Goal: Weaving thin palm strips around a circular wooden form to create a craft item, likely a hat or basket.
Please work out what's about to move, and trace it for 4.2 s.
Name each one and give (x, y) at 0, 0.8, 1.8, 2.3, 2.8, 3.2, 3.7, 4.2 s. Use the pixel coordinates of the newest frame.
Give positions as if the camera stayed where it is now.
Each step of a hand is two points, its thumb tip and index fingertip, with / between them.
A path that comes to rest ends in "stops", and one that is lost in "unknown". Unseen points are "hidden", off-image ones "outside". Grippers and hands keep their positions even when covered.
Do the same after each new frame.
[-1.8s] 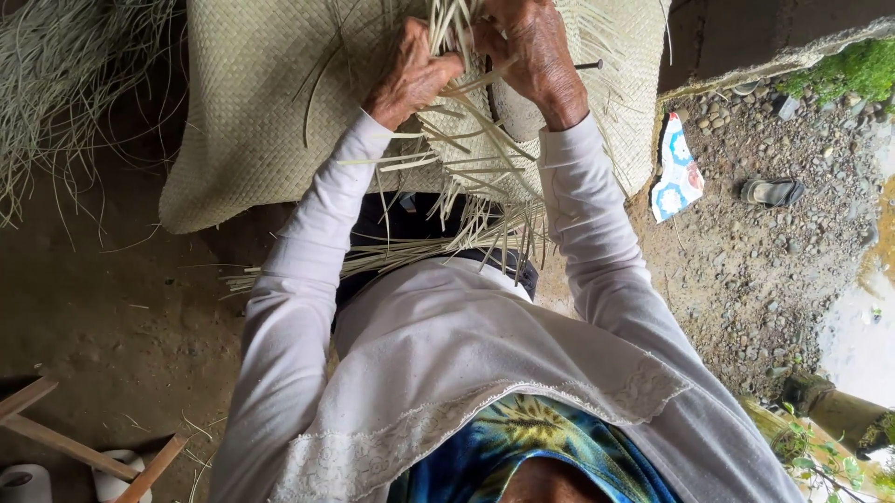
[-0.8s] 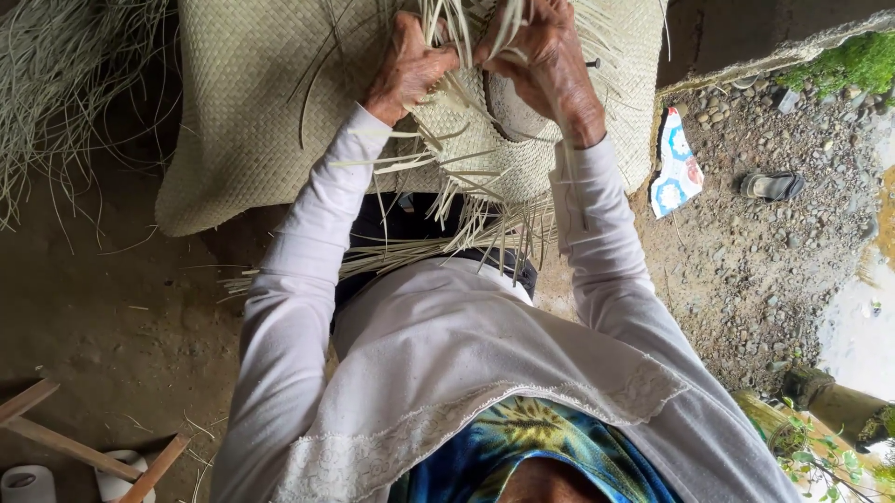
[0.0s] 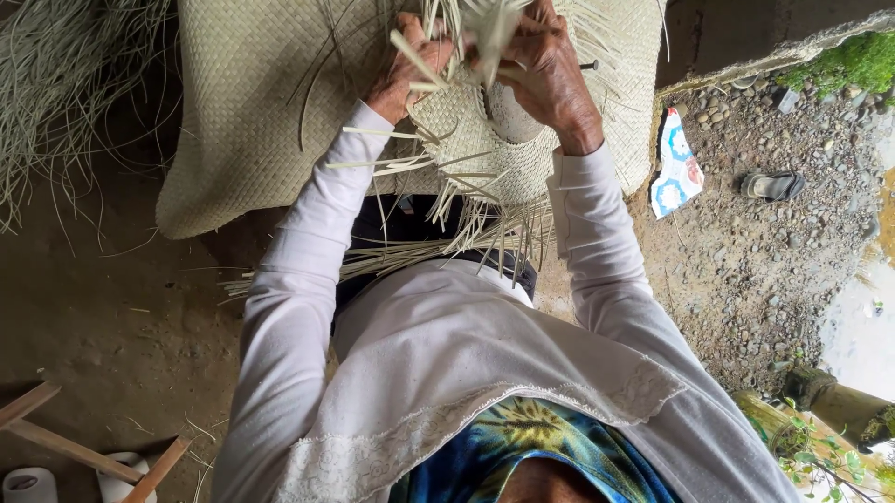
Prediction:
partly woven palm hat on round wooden form: (506, 101) (509, 99) (513, 94) (510, 94) (526, 80) (520, 78) (515, 77) (512, 83)
left hand: (458, 58)/(434, 29) (437, 53)/(425, 25) (429, 20)/(472, 32) (440, 28)/(475, 47) (427, 51)/(411, 15) outside (443, 84)/(428, 94) (374, 128)/(363, 160)
right hand: (514, 50)/(493, 32) (463, 29)/(472, 28) (511, 15)/(514, 11) unknown

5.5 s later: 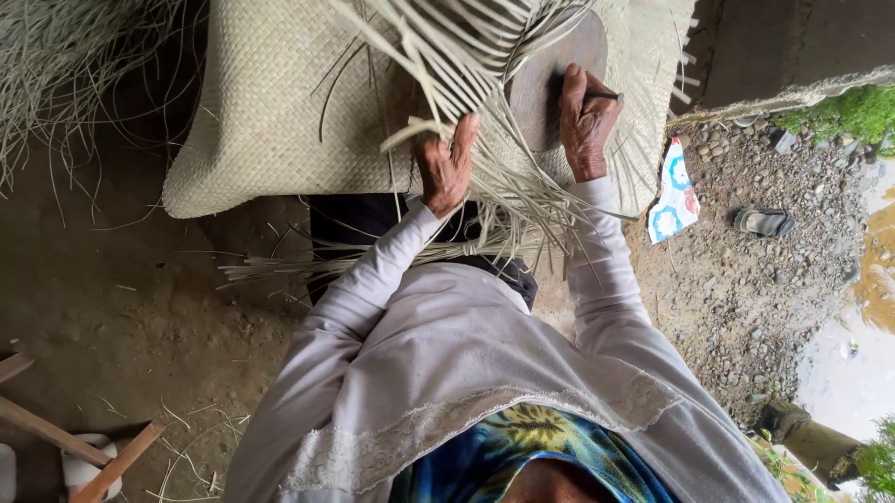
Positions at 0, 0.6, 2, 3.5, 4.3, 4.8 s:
partly woven palm hat on round wooden form: (548, 91) (550, 88) (543, 132) stops
single thin palm strip: hidden hidden (511, 184) (448, 164) (451, 204) (493, 150)
left hand: (468, 128)/(466, 146) (439, 104)/(434, 135) (508, 193)/(510, 188) (404, 201)/(408, 212) (445, 212)/(460, 227) (397, 235)/(406, 243)
right hand: (576, 67)/(566, 104) (562, 96)/(550, 120) (511, 197)/(524, 200) (497, 132)/(509, 134) (461, 183)/(455, 185) unknown

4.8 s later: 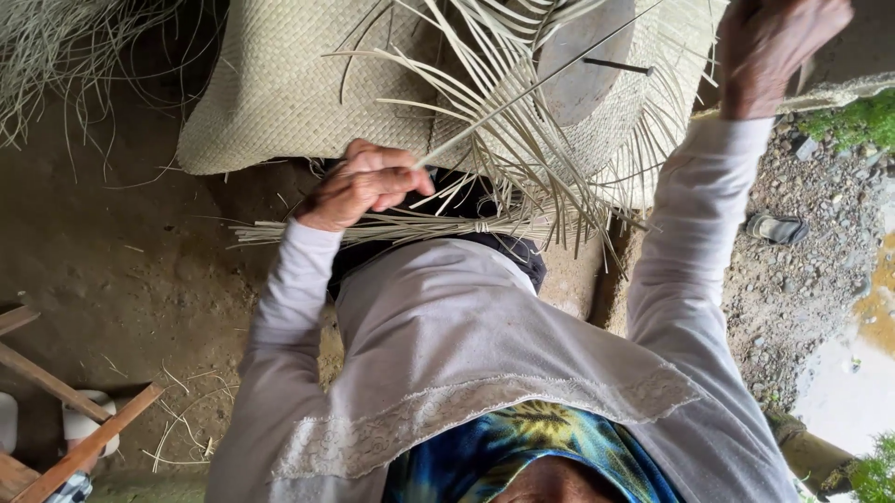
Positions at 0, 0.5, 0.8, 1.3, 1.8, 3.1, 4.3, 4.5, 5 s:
single thin palm strip: (524, 94) (491, 114) (470, 119) (459, 113) (466, 109) hidden hidden hidden hidden
left hand: (417, 179)/(426, 190) (410, 179)/(418, 174) (427, 148)/(423, 167) (395, 123)/(390, 121) (407, 125)/(406, 123) (465, 109)/(458, 132) (466, 121)/(468, 109) (467, 120)/(465, 117) (467, 115)/(468, 121)

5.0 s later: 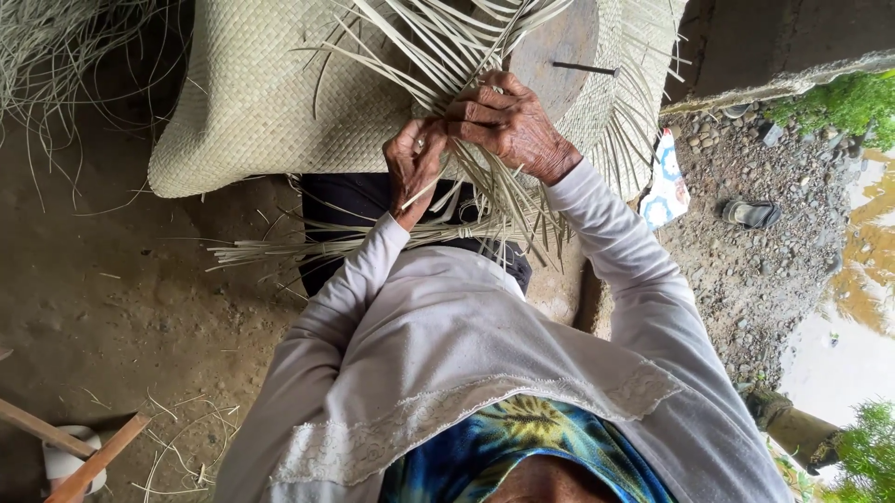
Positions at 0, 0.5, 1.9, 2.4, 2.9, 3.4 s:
left hand: (441, 127)/(443, 132) (447, 132)/(444, 126) (449, 148)/(456, 113) (461, 117)/(451, 97) (461, 103)/(460, 100) (466, 111)/(459, 88)
right hand: (449, 125)/(441, 126) (443, 87)/(450, 94) (439, 94)/(473, 80) (438, 103)/(463, 83) (465, 102)/(464, 105) (463, 78)/(472, 68)

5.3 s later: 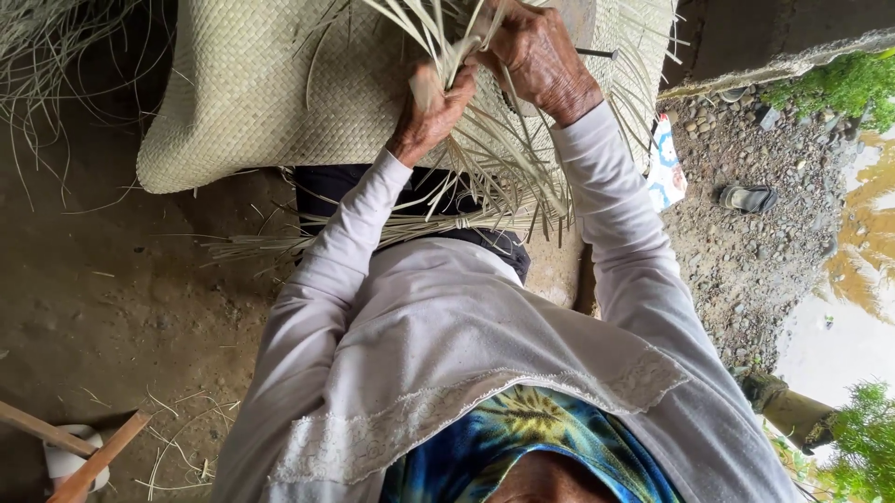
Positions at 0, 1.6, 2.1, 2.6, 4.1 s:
left hand: (467, 80)/(450, 71) (464, 58)/(474, 48) (434, 99)/(424, 68) (465, 46)/(464, 41) (472, 49)/(436, 46)
right hand: (471, 44)/(474, 29) (474, 33)/(477, 31) (487, 38)/(491, 24) (489, 24)/(504, 8) (612, 244)/(613, 254)

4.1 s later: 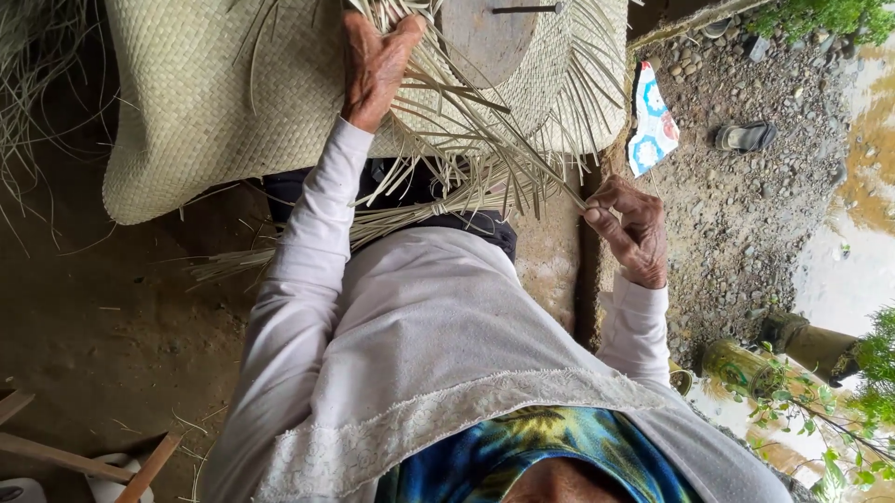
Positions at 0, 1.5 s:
left hand: (416, 24)/(378, 27) (399, 66)/(410, 53)
right hand: (587, 209)/(591, 220) (416, 148)/(402, 144)

